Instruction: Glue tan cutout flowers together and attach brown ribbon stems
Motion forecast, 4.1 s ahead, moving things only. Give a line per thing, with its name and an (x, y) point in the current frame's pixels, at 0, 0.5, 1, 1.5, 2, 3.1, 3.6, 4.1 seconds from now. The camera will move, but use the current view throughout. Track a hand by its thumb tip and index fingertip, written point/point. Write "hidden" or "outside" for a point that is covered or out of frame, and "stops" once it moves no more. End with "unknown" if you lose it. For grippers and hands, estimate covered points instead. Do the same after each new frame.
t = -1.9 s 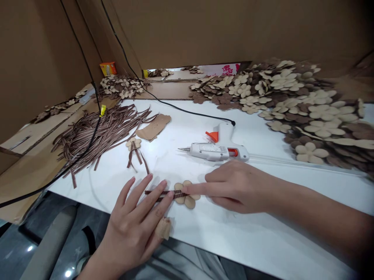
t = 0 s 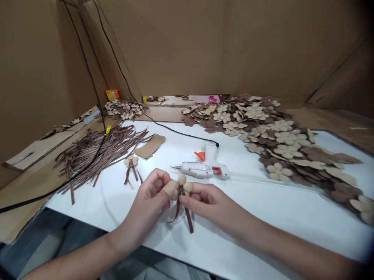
tan flower with brown ribbon stems: (181, 188) (178, 173) (166, 162) (152, 151) (141, 150) (138, 188) (133, 195) (133, 195)
left hand: (176, 178)/(169, 185) (186, 171)/(177, 175) (173, 160)/(161, 165) (150, 145)/(146, 155) (140, 146)/(136, 157) (136, 183)/(134, 172) (159, 189)/(165, 190) (159, 191)/(161, 195)
right hand: (177, 196)/(171, 205) (182, 182)/(186, 197) (184, 195)/(186, 185) (184, 202)/(170, 189) (186, 185)/(178, 188) (203, 159)/(173, 169) (205, 160)/(168, 173) (203, 164)/(169, 176)

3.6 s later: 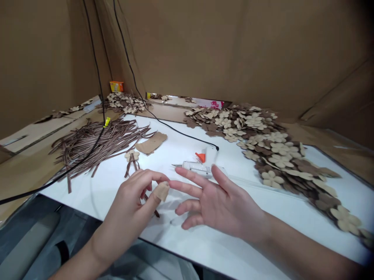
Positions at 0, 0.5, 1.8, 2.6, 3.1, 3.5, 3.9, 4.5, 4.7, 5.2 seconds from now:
left hand: (165, 184)/(169, 185) (164, 186)/(165, 190) (165, 195)/(171, 188) (185, 208)/(197, 200) (185, 209)/(192, 223) (190, 212)/(187, 238) (188, 221)/(185, 244) (192, 227)/(189, 251) (190, 228)/(193, 243) (198, 225)/(193, 244)
right hand: (209, 161)/(173, 170) (210, 164)/(175, 172) (185, 200)/(176, 199) (193, 194)/(189, 200) (196, 202)/(196, 212) (187, 218)/(190, 218) (192, 222)/(190, 222) (201, 232)/(198, 232) (200, 224)/(197, 228) (188, 222)/(197, 232)

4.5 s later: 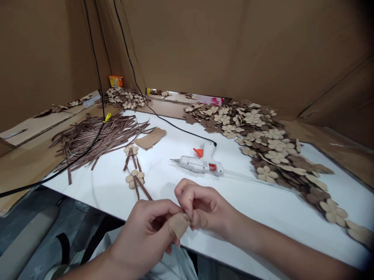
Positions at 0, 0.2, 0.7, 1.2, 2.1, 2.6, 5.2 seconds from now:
left hand: (187, 215)/(183, 236) (185, 216)/(188, 229) (192, 212)/(187, 231) (187, 202)/(184, 222) (173, 209)/(169, 225) (170, 211)/(172, 223) (135, 196)/(146, 184)
right hand: (194, 218)/(192, 219) (194, 210)/(191, 215) (183, 210)/(190, 218) (185, 195)/(186, 205) (176, 199)/(177, 206) (176, 203)/(180, 209) unknown

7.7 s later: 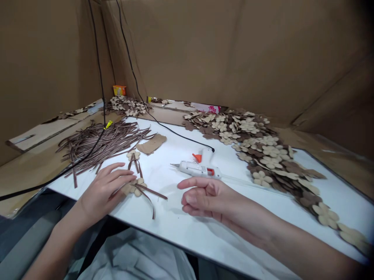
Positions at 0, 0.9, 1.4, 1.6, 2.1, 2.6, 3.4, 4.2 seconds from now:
tan flower with brown ribbon stems: (137, 187) (138, 186) (137, 187) (138, 186) (138, 186) (139, 189) (155, 205) (142, 198)
left hand: (126, 185)/(136, 178) (124, 186)/(134, 177) (124, 185)/(134, 177) (124, 185)/(134, 178) (127, 187)/(135, 178) (129, 199)/(143, 187) (159, 210)/(169, 203) (180, 206)/(174, 220)
right hand: (183, 195)/(178, 188) (184, 191)/(183, 175) (186, 193)/(183, 178) (185, 193)/(184, 178) (181, 223)/(178, 207) (185, 246)/(189, 253) (180, 199)/(182, 212) (176, 210)/(180, 220)

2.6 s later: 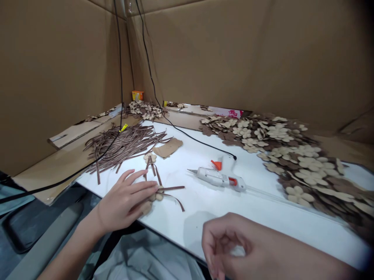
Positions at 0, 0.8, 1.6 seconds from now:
tan flower with brown ribbon stems: (156, 192) (175, 210) (161, 201)
left hand: (145, 201)/(159, 191) (178, 216)/(188, 210) (201, 214)/(195, 229)
right hand: (206, 260)/(211, 267) (202, 208)/(203, 221) (198, 218)/(201, 230)

